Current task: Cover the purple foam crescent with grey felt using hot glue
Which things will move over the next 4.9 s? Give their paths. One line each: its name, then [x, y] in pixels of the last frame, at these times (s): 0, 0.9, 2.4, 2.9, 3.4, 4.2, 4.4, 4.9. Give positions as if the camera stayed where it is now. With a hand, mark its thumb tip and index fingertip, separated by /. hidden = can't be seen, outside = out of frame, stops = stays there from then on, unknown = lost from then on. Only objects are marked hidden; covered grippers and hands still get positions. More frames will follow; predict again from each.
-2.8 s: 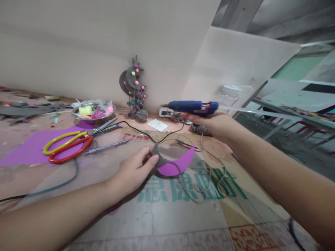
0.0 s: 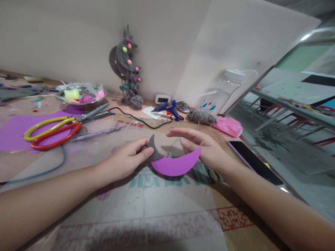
purple foam crescent partly wrapped in grey: [172, 166] [173, 169] [162, 167] [163, 167] [163, 169] [161, 169] [160, 167] [159, 170]
blue hot glue gun: [169, 107] [169, 107] [169, 107] [169, 107] [170, 107] [198, 116] [204, 140] [191, 165]
grey yarn strand: [172, 147] [165, 157] [169, 154] [172, 165] stops
left hand: [156, 149]/[156, 154] [156, 152]/[155, 158] [154, 146]/[149, 153] stops
right hand: [180, 143]/[170, 133] [166, 155]/[167, 157] [169, 151]/[169, 150] [186, 133]/[181, 133] [175, 115]/[177, 112] [186, 125]/[183, 129] [192, 147]/[193, 151] [184, 177]/[190, 172]

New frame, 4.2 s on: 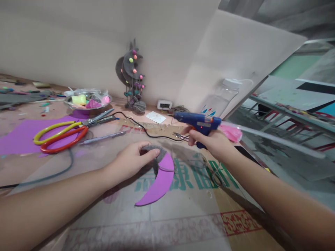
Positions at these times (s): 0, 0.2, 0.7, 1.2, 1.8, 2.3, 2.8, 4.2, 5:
blue hot glue gun: [200, 122] [206, 145] [195, 168] [192, 171] [193, 170] [195, 167] [197, 164] [224, 123] [169, 110]
right hand: [189, 130]/[185, 134] [195, 151]/[196, 156] [188, 181]/[193, 176] [182, 181]/[189, 176] [183, 179]/[190, 174] [184, 174]/[193, 174] [185, 171]/[197, 172] [213, 128]/[203, 132] [168, 116]/[170, 117]

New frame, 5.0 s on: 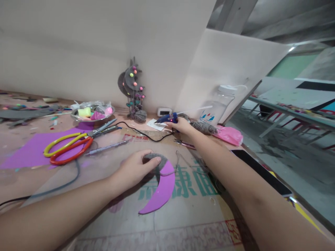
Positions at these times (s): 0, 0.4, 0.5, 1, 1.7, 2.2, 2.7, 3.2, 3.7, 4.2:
purple foam crescent partly wrapped in grey: [167, 178] [168, 179] [167, 179] [167, 179] [167, 183] [167, 188] [168, 190] [170, 185] [174, 182] [174, 186]
grey yarn strand: [176, 167] [176, 167] [176, 167] [175, 169] [175, 165] [173, 166] [173, 167] [181, 158] [177, 161] [181, 161]
left hand: [161, 158]/[155, 167] [161, 158]/[153, 167] [161, 159]/[155, 167] [161, 158]/[155, 166] [162, 162]/[155, 170] [162, 166]/[154, 174] [163, 169]/[154, 176] [163, 164]/[157, 171] [163, 162]/[162, 164] [163, 163]/[159, 170]
right hand: [169, 123]/[170, 124] [176, 124]/[177, 123] [179, 124]/[180, 122] [174, 170]/[169, 153] [178, 162]/[176, 165] [176, 165]/[175, 166] [175, 164]/[175, 166] [183, 155]/[176, 146] [176, 168]/[180, 178] [179, 163]/[177, 151]

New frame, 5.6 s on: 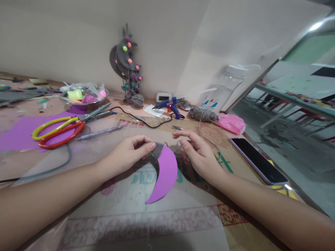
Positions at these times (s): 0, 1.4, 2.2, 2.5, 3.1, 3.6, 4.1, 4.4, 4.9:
purple foam crescent partly wrapped in grey: [167, 166] [169, 165] [168, 166] [168, 166] [167, 171] [163, 171] [160, 174] stops
small pink thread snips: [178, 128] [178, 128] [178, 128] [178, 128] [183, 130] [184, 123] [164, 157] [164, 159] [162, 159]
left hand: [156, 145]/[151, 152] [157, 149]/[152, 158] [159, 153]/[156, 154] [158, 153]/[154, 155] [158, 151]/[153, 158] stops
right hand: [181, 140]/[173, 136] [169, 153]/[177, 164] [168, 154]/[175, 165] [168, 154]/[174, 164] [186, 133]/[182, 126] [192, 130]/[182, 125] [173, 159]/[164, 150] [172, 161]/[163, 152] [171, 160]/[165, 156]

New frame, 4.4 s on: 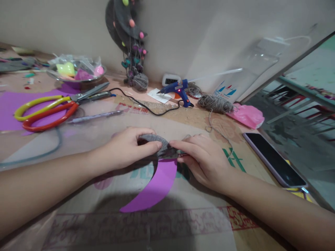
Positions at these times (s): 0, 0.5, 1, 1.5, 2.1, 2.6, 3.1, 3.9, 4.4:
right hand: [181, 156]/[171, 145] [180, 155]/[172, 149] [179, 155]/[171, 150] [181, 155]/[172, 154] [181, 158]/[172, 149] [178, 158]/[170, 152] [185, 154]/[177, 144] [181, 157]/[172, 149] [181, 157]/[173, 152]

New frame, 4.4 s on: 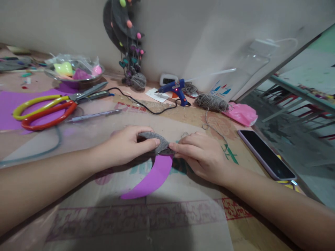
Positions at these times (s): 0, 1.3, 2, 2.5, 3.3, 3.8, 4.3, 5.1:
small pink thread snips: [167, 151] [167, 153] [167, 152] [167, 153] [165, 153] [167, 153] [165, 154] [176, 141]
right hand: [179, 152]/[170, 148] [177, 154]/[169, 148] [177, 154]/[169, 149] [177, 155]/[169, 148] [179, 154]/[169, 152] [176, 157]/[170, 150] [175, 157]/[167, 151] [181, 149]/[177, 138]

